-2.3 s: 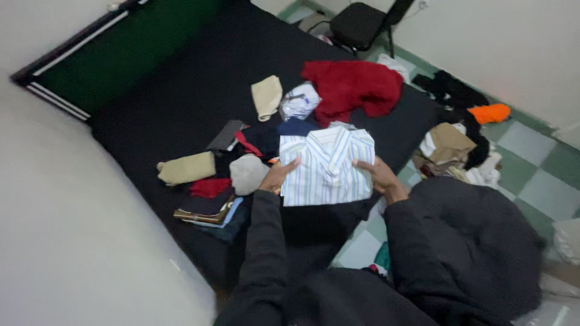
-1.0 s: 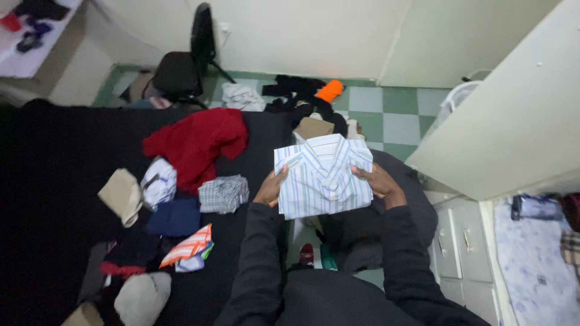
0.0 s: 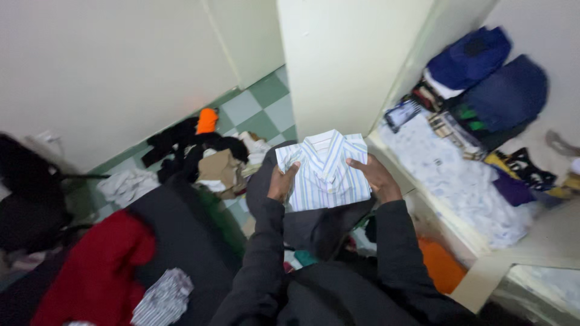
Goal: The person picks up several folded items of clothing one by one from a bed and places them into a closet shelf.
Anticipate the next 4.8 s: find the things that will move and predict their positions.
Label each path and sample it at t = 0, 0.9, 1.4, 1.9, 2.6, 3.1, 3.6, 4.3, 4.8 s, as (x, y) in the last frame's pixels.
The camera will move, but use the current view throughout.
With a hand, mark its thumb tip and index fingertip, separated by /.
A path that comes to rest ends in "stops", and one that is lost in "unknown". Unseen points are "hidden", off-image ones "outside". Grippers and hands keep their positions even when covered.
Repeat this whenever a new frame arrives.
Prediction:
folded striped collared shirt: (324, 172) (414, 143) (452, 144) (516, 155) (551, 148) (542, 143) (542, 143) hidden hidden
left hand: (298, 165)/(300, 159) (393, 118)/(391, 115) (426, 129)/(430, 117) (500, 130)/(498, 121) (537, 137)/(540, 131) (495, 127)/(498, 130) (377, 131)/(384, 128) (275, 168)/(283, 161) (251, 194)/(263, 184)
right hand: (347, 162)/(345, 152) (446, 147)/(450, 138) (485, 153)/(491, 145) (547, 172)/(557, 170) (579, 182)/(579, 183) (503, 128)/(495, 129) (382, 130)/(375, 135) (280, 167)/(277, 172) (261, 192)/(257, 198)

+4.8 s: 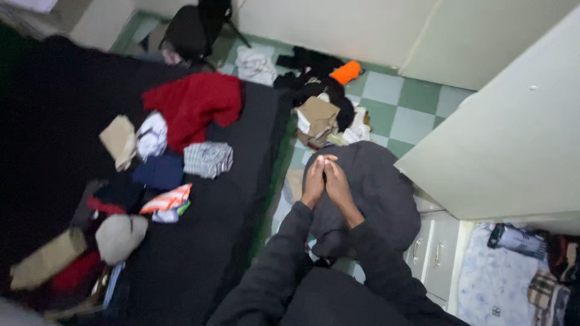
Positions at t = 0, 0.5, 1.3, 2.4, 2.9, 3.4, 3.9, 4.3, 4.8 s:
red mesh tank top with white trim: (76, 271) (76, 271) (76, 271) (76, 271) (76, 271) (76, 271) (76, 271) (78, 271) (67, 297)
left hand: (320, 156)/(335, 159) (283, 163)/(298, 164) (158, 212)/(171, 202) (85, 274)/(98, 258) (57, 295)/(67, 284) (62, 303)/(64, 298) (80, 285)/(85, 283) (98, 288)/(97, 286) (62, 310)/(79, 288)
right hand: (327, 162)/(320, 162) (293, 168)/(287, 172) (171, 206)/(169, 213) (109, 259)/(114, 265) (78, 283)/(84, 286) (70, 292)/(79, 291) (89, 280)/(79, 265) (94, 273)/(87, 268) (84, 300)/(73, 295)

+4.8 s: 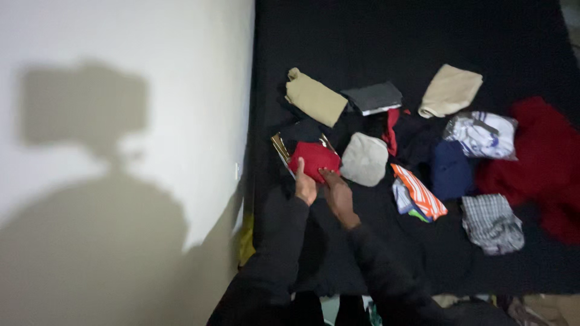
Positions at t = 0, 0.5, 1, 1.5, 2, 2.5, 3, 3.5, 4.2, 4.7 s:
red mesh tank top with white trim: (315, 160) (347, 190) (449, 254) (534, 322) outside outside outside outside outside outside
left hand: (300, 160)/(315, 156) (335, 187)/(339, 177) (445, 244)/(452, 230) (520, 298)/(529, 293) outside/(555, 309) outside outside/(564, 319) (551, 281)/(575, 294) outside outside
right hand: (323, 184)/(322, 170) (402, 221)/(395, 207) (489, 268)/(472, 237) outside/(549, 306) outside outside outside outside outside outside

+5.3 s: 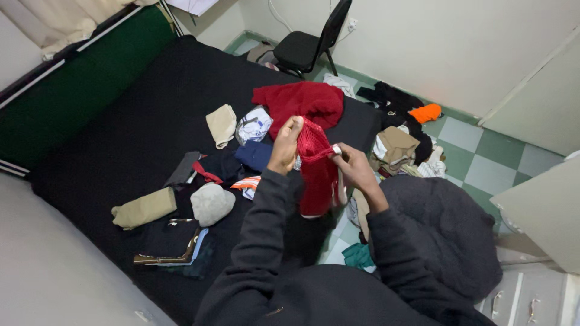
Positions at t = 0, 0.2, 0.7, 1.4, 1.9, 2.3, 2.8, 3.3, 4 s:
red mesh tank top with white trim: (318, 168) (322, 168) (329, 175) (332, 153) (330, 155) (327, 174) (345, 164) (345, 136) (331, 152)
left hand: (298, 119)/(304, 124) (301, 118)/(308, 121) (317, 146)/(316, 128) (292, 149)/(293, 142) (302, 110)/(306, 103) (345, 113)/(342, 96) (341, 174)/(345, 162) (312, 146)/(314, 145) (279, 93)/(283, 97)
right hand: (333, 157)/(330, 152) (336, 152)/(332, 150) (338, 123)/(332, 124) (361, 105)/(359, 107) (377, 100)/(371, 99) (339, 128)/(333, 117) (353, 100)/(346, 98) (374, 94)/(368, 85) (391, 106)/(388, 99)

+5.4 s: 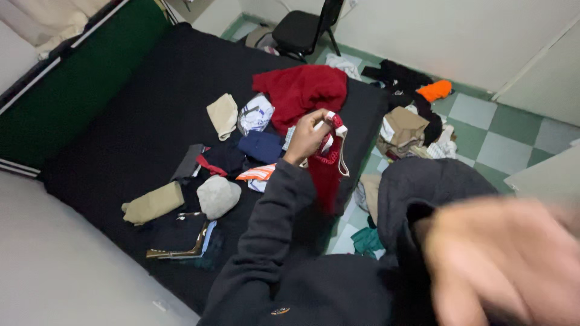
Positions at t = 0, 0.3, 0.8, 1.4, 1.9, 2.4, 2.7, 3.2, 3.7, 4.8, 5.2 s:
red mesh tank top with white trim: (325, 172) (328, 173) (331, 167) (320, 163) (323, 156) (328, 147) (326, 150) (315, 153) (335, 171) (342, 152) (342, 147)
left hand: (334, 121)/(335, 124) (337, 123)/(339, 127) (336, 122)/(337, 122) (320, 117)/(322, 114) (298, 122)/(297, 109) (274, 109)/(277, 107) (276, 100)/(281, 97) (316, 99)/(325, 103) (338, 132)/(324, 99) (297, 116)/(299, 114) (299, 111)/(298, 106)
right hand: (358, 172)/(395, 140) (357, 187)/(387, 150) (353, 187)/(386, 137) (332, 140)/(329, 130) (357, 123)/(354, 122) (377, 111)/(374, 105) (360, 124)/(356, 123) (334, 122)/(335, 91) (327, 115)/(325, 112) (392, 94)/(394, 94) (400, 93)/(400, 92)

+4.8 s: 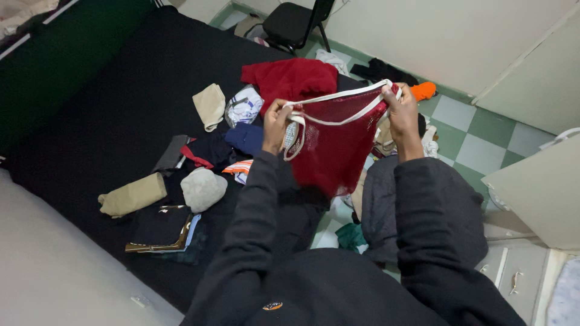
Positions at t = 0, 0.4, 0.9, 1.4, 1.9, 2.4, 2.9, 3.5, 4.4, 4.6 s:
red mesh tank top with white trim: (333, 145) (335, 140) (333, 137) (327, 152) (317, 158) (318, 150) (321, 147) (330, 145) (319, 158) (326, 159)
left hand: (290, 107)/(291, 105) (292, 101)/(292, 96) (287, 88)/(286, 93) (295, 88)/(293, 100) (309, 95)/(313, 102) (327, 111)/(323, 93) (310, 100)/(315, 87) (316, 103)/(315, 88) (316, 115)/(321, 119) (307, 116)/(321, 119)
right hand: (385, 88)/(387, 88) (393, 88)/(393, 87) (388, 86)/(393, 87) (366, 87)/(369, 94) (328, 102)/(331, 101) (333, 108)/(323, 99) (325, 133)/(337, 100) (347, 110)/(337, 105) (333, 146)/(325, 133) (336, 139)/(329, 128)

